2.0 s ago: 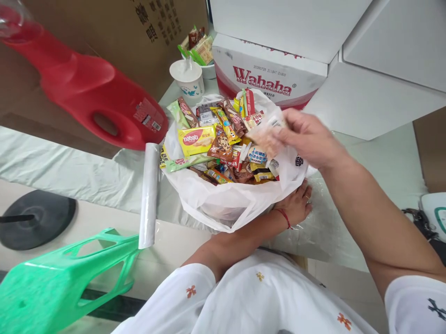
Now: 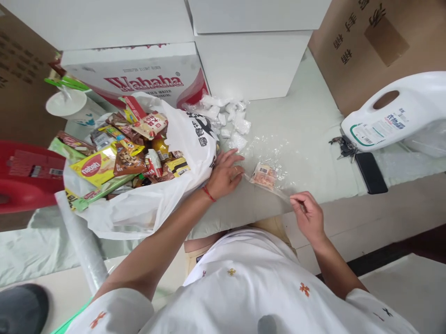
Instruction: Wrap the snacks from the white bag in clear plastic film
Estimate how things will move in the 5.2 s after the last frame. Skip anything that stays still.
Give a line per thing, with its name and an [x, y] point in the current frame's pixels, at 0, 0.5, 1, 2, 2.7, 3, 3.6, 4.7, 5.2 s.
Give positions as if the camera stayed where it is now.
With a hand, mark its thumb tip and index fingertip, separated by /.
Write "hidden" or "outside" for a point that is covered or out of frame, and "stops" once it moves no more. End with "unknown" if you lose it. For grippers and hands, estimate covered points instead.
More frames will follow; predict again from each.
small orange and white snack packet: [264, 175] [264, 175] hidden hidden [271, 174] [271, 174] [268, 174] [274, 176] [274, 177]
clear plastic film sheet: [273, 169] [285, 160] [286, 152] [283, 158] [273, 150] [271, 152] [271, 147] [274, 146] [276, 149]
left hand: [242, 173]/[244, 175] [258, 154]/[254, 157] [284, 176]/[292, 167] [283, 177]/[290, 167] [234, 172]/[237, 171] [247, 168]/[245, 180] [253, 176]/[254, 176] [275, 173]/[280, 168] [275, 172]/[277, 168]
right hand: [292, 201]/[289, 201] [305, 175]/[304, 177] [304, 173]/[303, 176] [306, 175]/[308, 175] [281, 176]/[274, 171] [282, 176]/[275, 171] [280, 175]/[273, 172] [282, 164]/[280, 160] [272, 143]/[274, 144]

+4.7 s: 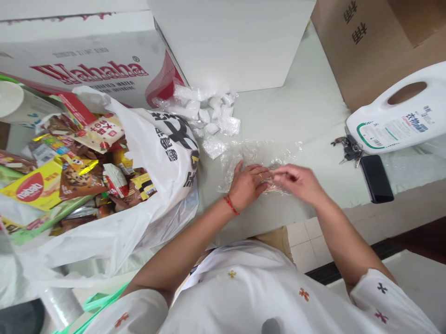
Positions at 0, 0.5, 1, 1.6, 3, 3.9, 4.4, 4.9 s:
small orange and white snack packet: [268, 180] [268, 182] [254, 187] [252, 187] [261, 180] [259, 177] [262, 182] [257, 177]
clear plastic film sheet: [261, 165] [264, 167] [257, 182] [255, 186] [275, 182] [259, 175] [262, 182] [257, 175]
left hand: [268, 183]/[273, 176] [267, 183]/[270, 177] [255, 191]/[256, 188] [211, 201]/[219, 204] [262, 192]/[271, 188] [261, 180]/[255, 171] [254, 176]/[259, 173] [248, 173]/[257, 173]
right hand: [276, 174]/[273, 169] [265, 147]/[266, 147] [268, 191]/[264, 197] [270, 193]/[265, 196] [300, 175]/[297, 169] [271, 186]/[267, 174] [268, 181]/[257, 172] [264, 180]/[261, 174]

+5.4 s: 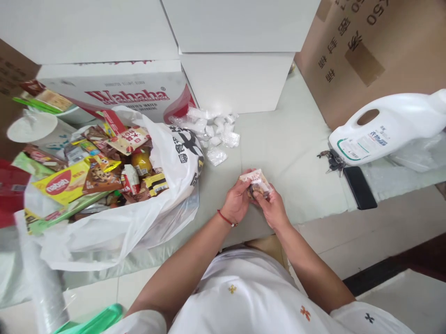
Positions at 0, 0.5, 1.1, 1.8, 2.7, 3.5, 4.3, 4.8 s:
small orange and white snack packet: [256, 183] [296, 139] hidden hidden hidden hidden hidden hidden
clear plastic film sheet: [256, 182] [295, 138] hidden hidden hidden hidden hidden hidden
clear plastic film sheet: [216, 156] [216, 156] [215, 157] [225, 196] [237, 220] [242, 215] [241, 209] [236, 214]
left hand: [253, 178]/[254, 172] [207, 212]/[213, 216] [194, 227]/[200, 225] [219, 208]/[214, 210] [232, 217]/[237, 219] [218, 213]/[229, 206] [223, 211]/[220, 214] [238, 218]/[234, 222]
right hand: [254, 191]/[254, 183] [299, 123]/[303, 130] [215, 154]/[216, 155] [242, 188]/[248, 190] [241, 207]/[243, 200] [258, 202]/[257, 194] [254, 210]/[256, 200] [240, 213]/[242, 214]

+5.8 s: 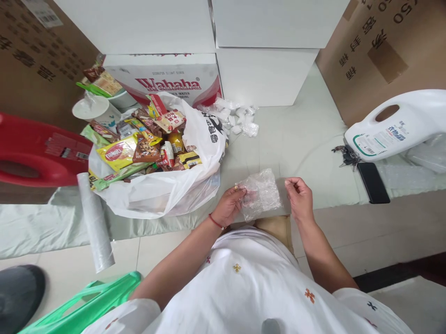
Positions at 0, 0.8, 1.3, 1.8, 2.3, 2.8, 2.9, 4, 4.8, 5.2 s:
clear plastic film sheet: [260, 194] [260, 197] [268, 191] [266, 190] [261, 192] [251, 196] [254, 196] [270, 156] [269, 159] [275, 166]
left hand: [249, 190]/[246, 191] [239, 180]/[238, 200] [232, 172]/[228, 190] [239, 167]/[238, 187] [232, 188]/[236, 188] [226, 182]/[232, 192] [225, 182]/[230, 191] [231, 144]/[239, 154] [260, 182]/[252, 187] [281, 147]/[279, 153]
right hand: [287, 181]/[287, 184] [279, 183]/[279, 186] [306, 181]/[307, 184] [279, 214]/[282, 189] [279, 179]/[278, 184] [265, 183]/[268, 188] [270, 183]/[273, 187] [293, 148]/[298, 148] [303, 158]/[307, 160] [292, 162]/[295, 159]

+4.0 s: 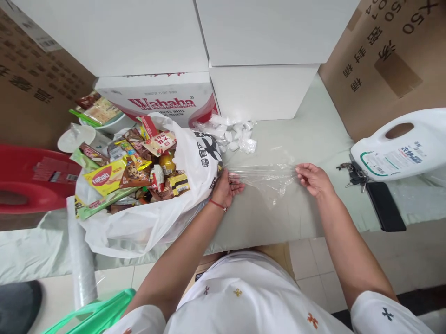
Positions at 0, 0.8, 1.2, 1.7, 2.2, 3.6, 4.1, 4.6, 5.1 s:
clear plastic film sheet: [268, 176] [268, 180] [273, 189] [283, 191] [273, 189] [282, 186] stops
white paper cup with blue print: hidden hidden hidden hidden hidden outside outside [195, 99] [191, 90]
crumpled wad of clear plastic: hidden hidden hidden hidden hidden hidden [26, 90] [146, 113] [217, 127]
left hand: [226, 164]/[236, 175] [257, 208]/[248, 213] [278, 175]/[276, 180] [269, 174]/[270, 162] [253, 176]/[246, 163] [72, 146]/[66, 148] [58, 124]/[55, 133] [202, 109]/[188, 112] [183, 79]/[177, 97]
right hand: [294, 169]/[299, 167] [305, 181]/[310, 181] [293, 185]/[296, 179] [319, 181]/[324, 179] [305, 215]/[306, 199] [235, 205]/[234, 190] [236, 203]/[233, 190] [238, 203]/[234, 192] [239, 202]/[235, 194]

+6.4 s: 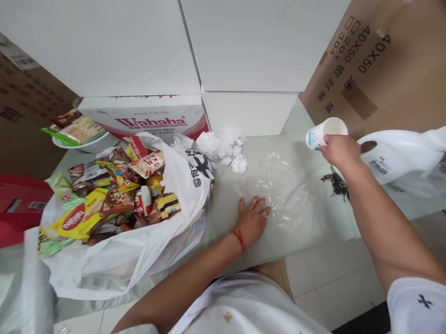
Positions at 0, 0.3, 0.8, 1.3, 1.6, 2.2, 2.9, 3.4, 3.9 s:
white paper cup with blue print: [326, 135] [300, 106] hidden hidden hidden hidden hidden hidden hidden
white plastic bowl: [85, 140] [85, 140] [85, 140] [84, 141] [84, 139] [41, 136] [70, 215] [182, 193] [265, 175]
bunch of green and brown snack packets: [75, 128] [75, 128] [75, 128] [71, 127] [72, 127] [29, 128] [64, 170] [108, 222] [108, 222]
left hand: [265, 220]/[270, 211] [252, 235]/[259, 225] [224, 274]/[235, 261] [90, 152]/[89, 147] [99, 154]/[98, 152] [60, 155]/[74, 158] [21, 233]/[21, 245] unknown
right hand: [318, 149]/[323, 150] [300, 107]/[310, 111] [248, 238]/[243, 226] [247, 236]/[242, 224] [247, 235]/[242, 222] [248, 233]/[243, 222] [249, 233]/[244, 225] [249, 232]/[245, 226] [237, 236]/[230, 220]

